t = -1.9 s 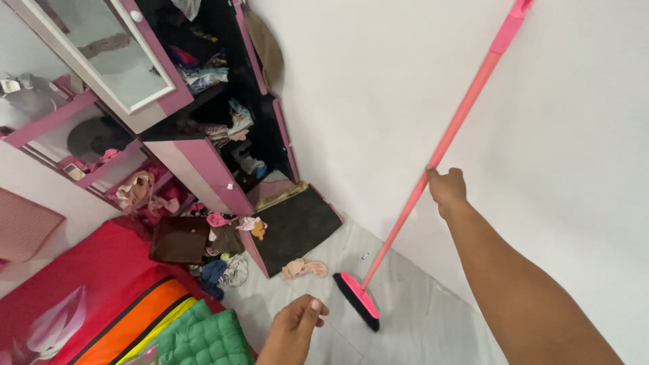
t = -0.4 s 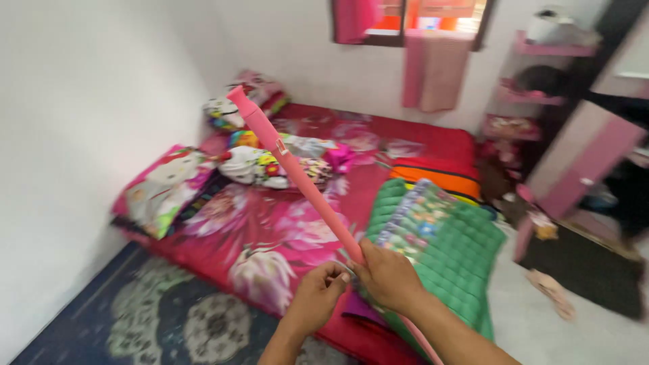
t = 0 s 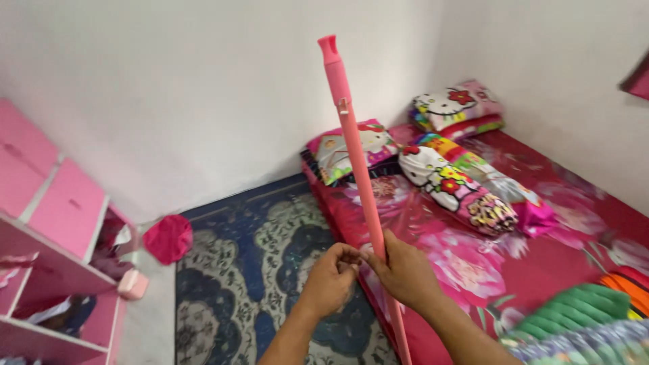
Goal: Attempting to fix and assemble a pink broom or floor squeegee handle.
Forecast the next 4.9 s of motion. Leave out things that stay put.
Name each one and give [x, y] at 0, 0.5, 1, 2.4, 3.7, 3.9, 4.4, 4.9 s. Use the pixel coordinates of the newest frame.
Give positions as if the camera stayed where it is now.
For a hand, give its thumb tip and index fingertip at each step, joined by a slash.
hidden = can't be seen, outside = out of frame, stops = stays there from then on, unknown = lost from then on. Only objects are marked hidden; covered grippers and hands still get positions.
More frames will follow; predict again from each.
pink long-handled broom: [375, 228] [302, 143] [209, 136] outside outside stops
small pale pink case: [133, 285] [133, 285] [133, 285] [133, 285] [126, 277] [139, 277] [112, 250] outside
magenta fabric mesh bag: [168, 238] [168, 238] [168, 238] [168, 238] [176, 226] [162, 229] [95, 194] [27, 174]
left hand: [356, 266]/[358, 258] [310, 171]/[309, 165] [229, 166]/[228, 170] outside [116, 265]/[98, 267] [127, 265]/[109, 269] [98, 236]/[70, 243] outside
right hand: [365, 254]/[383, 249] [291, 163]/[303, 163] [179, 112]/[181, 116] [14, 202]/[6, 205] [174, 230]/[167, 231] [155, 221]/[152, 221] [70, 167]/[69, 167] outside

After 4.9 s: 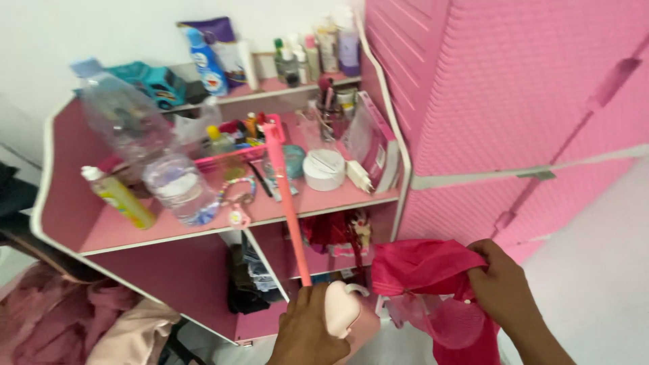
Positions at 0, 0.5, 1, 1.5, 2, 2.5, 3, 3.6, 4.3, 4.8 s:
small pale pink case: [348, 317] [238, 292] [144, 273] [69, 210] [61, 200] [53, 200] stops
magenta fabric mesh bag: [434, 294] [336, 263] [203, 340] [251, 301] [281, 296] [301, 307] [308, 307] [338, 69] [361, 110] [361, 110]
left hand: [343, 340]/[328, 283] [181, 327]/[174, 260] [77, 316]/[16, 271] [38, 220]/outside [44, 200]/outside outside/[285, 331] unknown
right hand: [472, 263]/[467, 254] [357, 231]/[335, 231] [201, 324]/[189, 318] [249, 310]/[245, 298] [276, 299]/[271, 287] [306, 296]/[295, 289] [317, 342]/[320, 291] [328, 108]/[376, 30] [377, 232]/[400, 239] [408, 304]/[419, 296]

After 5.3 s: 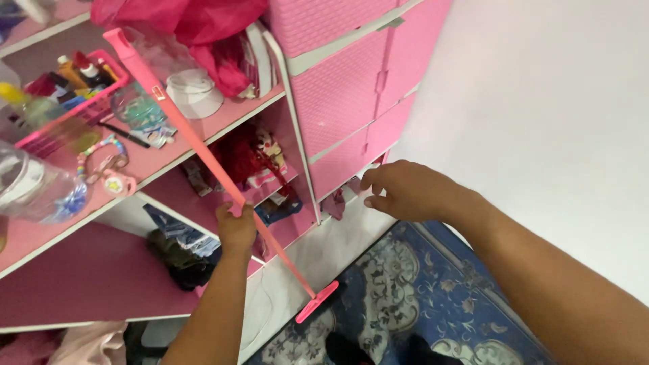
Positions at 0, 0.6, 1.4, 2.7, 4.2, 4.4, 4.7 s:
pink long-handled broom: [235, 195] [410, 189] outside outside outside hidden outside
left hand: [250, 204]/[227, 203] [387, 205]/[378, 205] [598, 166]/[590, 168] [595, 224]/[586, 217] outside outside outside
right hand: [369, 204]/[364, 189] [549, 173]/[532, 125] outside outside unknown

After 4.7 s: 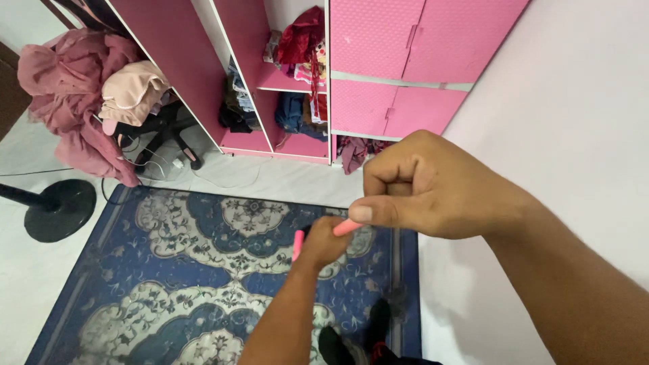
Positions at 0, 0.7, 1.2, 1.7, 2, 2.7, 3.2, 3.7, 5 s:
pink long-handled broom: [343, 228] [445, 305] [467, 314] [404, 363] [380, 359] outside outside [178, 364] outside
left hand: [349, 230]/[349, 233] [463, 282]/[464, 264] [444, 290]/[438, 292] [395, 338]/[390, 337] [374, 328]/[367, 326] [309, 350]/[304, 350] outside [229, 326]/[226, 327] outside
right hand: [358, 220]/[392, 230] [492, 302]/[515, 286] outside outside outside outside outside outside outside

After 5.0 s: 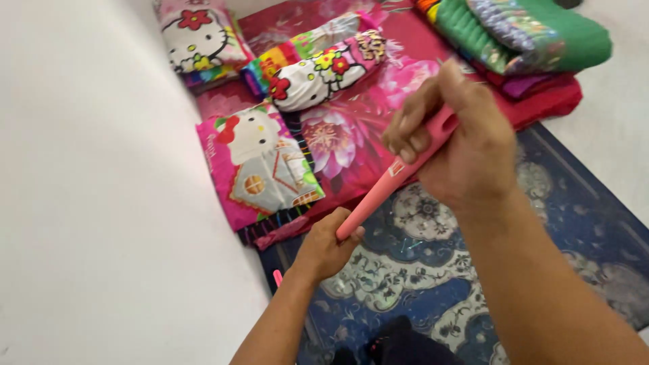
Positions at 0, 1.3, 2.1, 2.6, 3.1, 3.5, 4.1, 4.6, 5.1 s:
pink long-handled broom: [350, 225] [351, 234] [335, 227] [400, 176] [352, 203] [404, 176] [353, 209] [436, 163] [399, 194]
left hand: [362, 230]/[352, 226] [353, 237]/[347, 232] [333, 240]/[332, 237] [413, 200]/[409, 195] [355, 226]/[346, 221] [413, 196]/[410, 193] [353, 224]/[348, 225] [449, 190]/[451, 191] [395, 214]/[379, 216]
right hand: [460, 64]/[423, 135] [424, 145]/[426, 206] [426, 109]/[414, 171] [461, 35]/[446, 91] [453, 74]/[425, 122] [453, 73]/[423, 133] [458, 99]/[436, 136] [426, 83]/[425, 139] [554, 89]/[509, 122]

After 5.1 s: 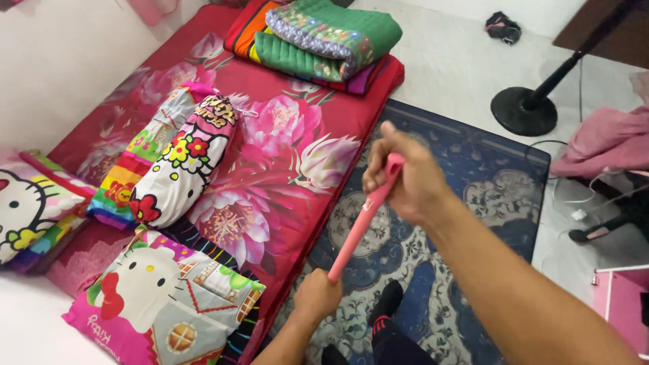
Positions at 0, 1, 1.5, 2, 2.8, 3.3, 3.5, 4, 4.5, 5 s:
pink long-handled broom: [338, 268] [479, 132] [441, 114] [440, 166] [531, 302] [474, 241] [525, 279] outside outside outside
left hand: [342, 273]/[330, 284] [466, 160]/[436, 166] [423, 139]/[412, 143] [439, 216]/[422, 212] [511, 331]/[484, 310] [456, 242]/[451, 235] [505, 292]/[493, 276] outside outside outside
right hand: [391, 121]/[382, 165] outside [491, 25]/[506, 64] [526, 5]/[510, 52] outside [506, 274]/[534, 291] outside outside outside outside

